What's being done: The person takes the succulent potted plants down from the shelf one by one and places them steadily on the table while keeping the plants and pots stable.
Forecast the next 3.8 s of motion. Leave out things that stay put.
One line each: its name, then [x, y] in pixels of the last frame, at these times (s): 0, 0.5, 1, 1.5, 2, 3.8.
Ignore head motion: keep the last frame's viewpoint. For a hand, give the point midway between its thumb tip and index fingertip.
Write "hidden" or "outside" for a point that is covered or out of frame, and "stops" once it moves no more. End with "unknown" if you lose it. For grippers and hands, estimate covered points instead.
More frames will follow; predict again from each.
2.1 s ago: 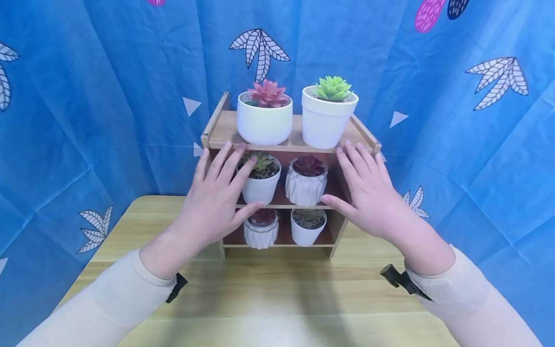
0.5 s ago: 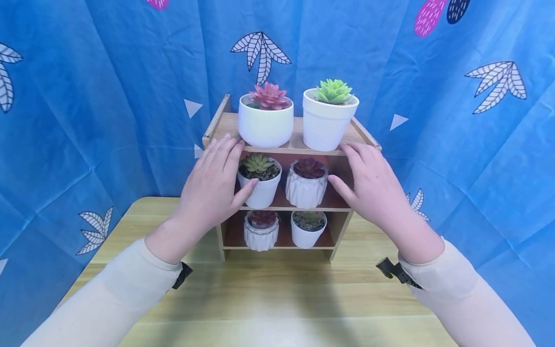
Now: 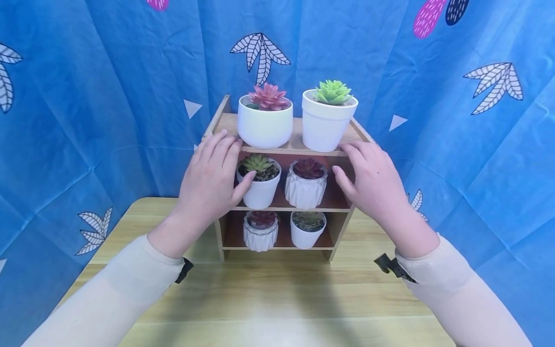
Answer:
right hand: [336, 156] [336, 151] [336, 150] [336, 151] [336, 149] [336, 117]

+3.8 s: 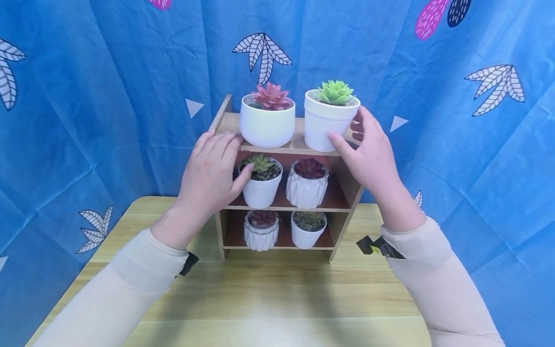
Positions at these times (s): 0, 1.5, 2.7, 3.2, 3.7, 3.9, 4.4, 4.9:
white pot with bright green succulent: [330, 119] [330, 119] [332, 120] [338, 123] [341, 124] [343, 125] [352, 131] [357, 137]
right hand: [339, 117] [334, 107] [328, 105] [330, 110] [332, 112] [334, 113] [351, 115] [357, 121]

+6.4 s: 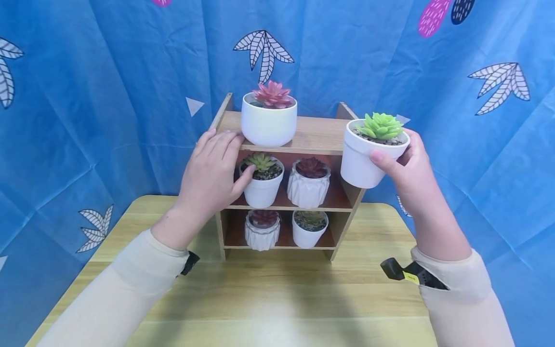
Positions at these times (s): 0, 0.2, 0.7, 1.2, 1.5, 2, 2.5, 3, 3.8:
white pot with bright green succulent: [373, 152] [376, 154] [384, 157] [392, 163] [396, 165] [399, 167] [401, 170] [404, 172] [405, 173]
right hand: [376, 137] [380, 139] [391, 143] [397, 150] [400, 152] [404, 155] [400, 158] [402, 161] [405, 163]

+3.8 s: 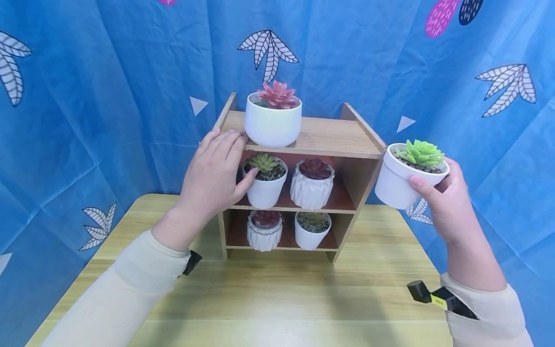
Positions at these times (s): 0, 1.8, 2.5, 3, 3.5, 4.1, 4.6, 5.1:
white pot with bright green succulent: [410, 175] [400, 191] [396, 198] [390, 203] [384, 208] [379, 215] [375, 218] [372, 222]
right hand: [410, 165] [396, 186] [395, 193] [393, 199] [389, 204] [381, 210] [378, 214] [372, 218]

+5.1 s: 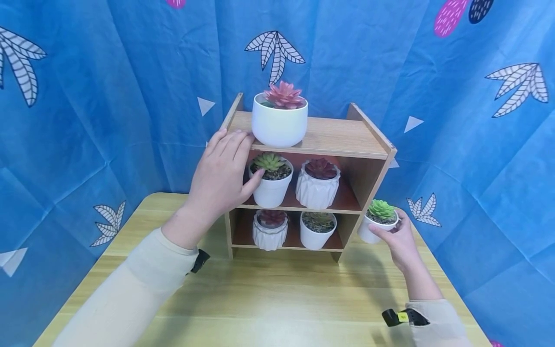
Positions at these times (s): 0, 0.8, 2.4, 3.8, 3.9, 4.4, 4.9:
white pot with bright green succulent: [377, 223] [371, 229] [363, 239] [360, 243] stops
right hand: [378, 218] [373, 225] [363, 236] [358, 241] stops

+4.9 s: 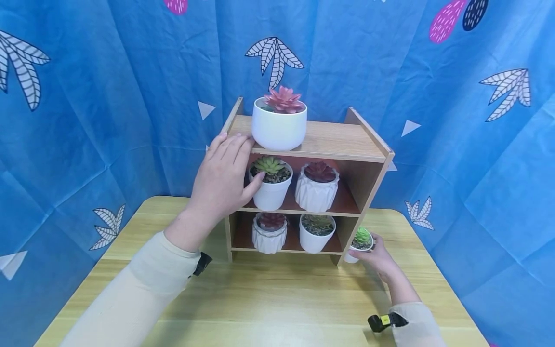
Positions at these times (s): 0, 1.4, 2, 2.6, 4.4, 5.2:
right hand: [358, 244] [366, 239] [366, 231] [371, 215] [387, 161] [385, 151]

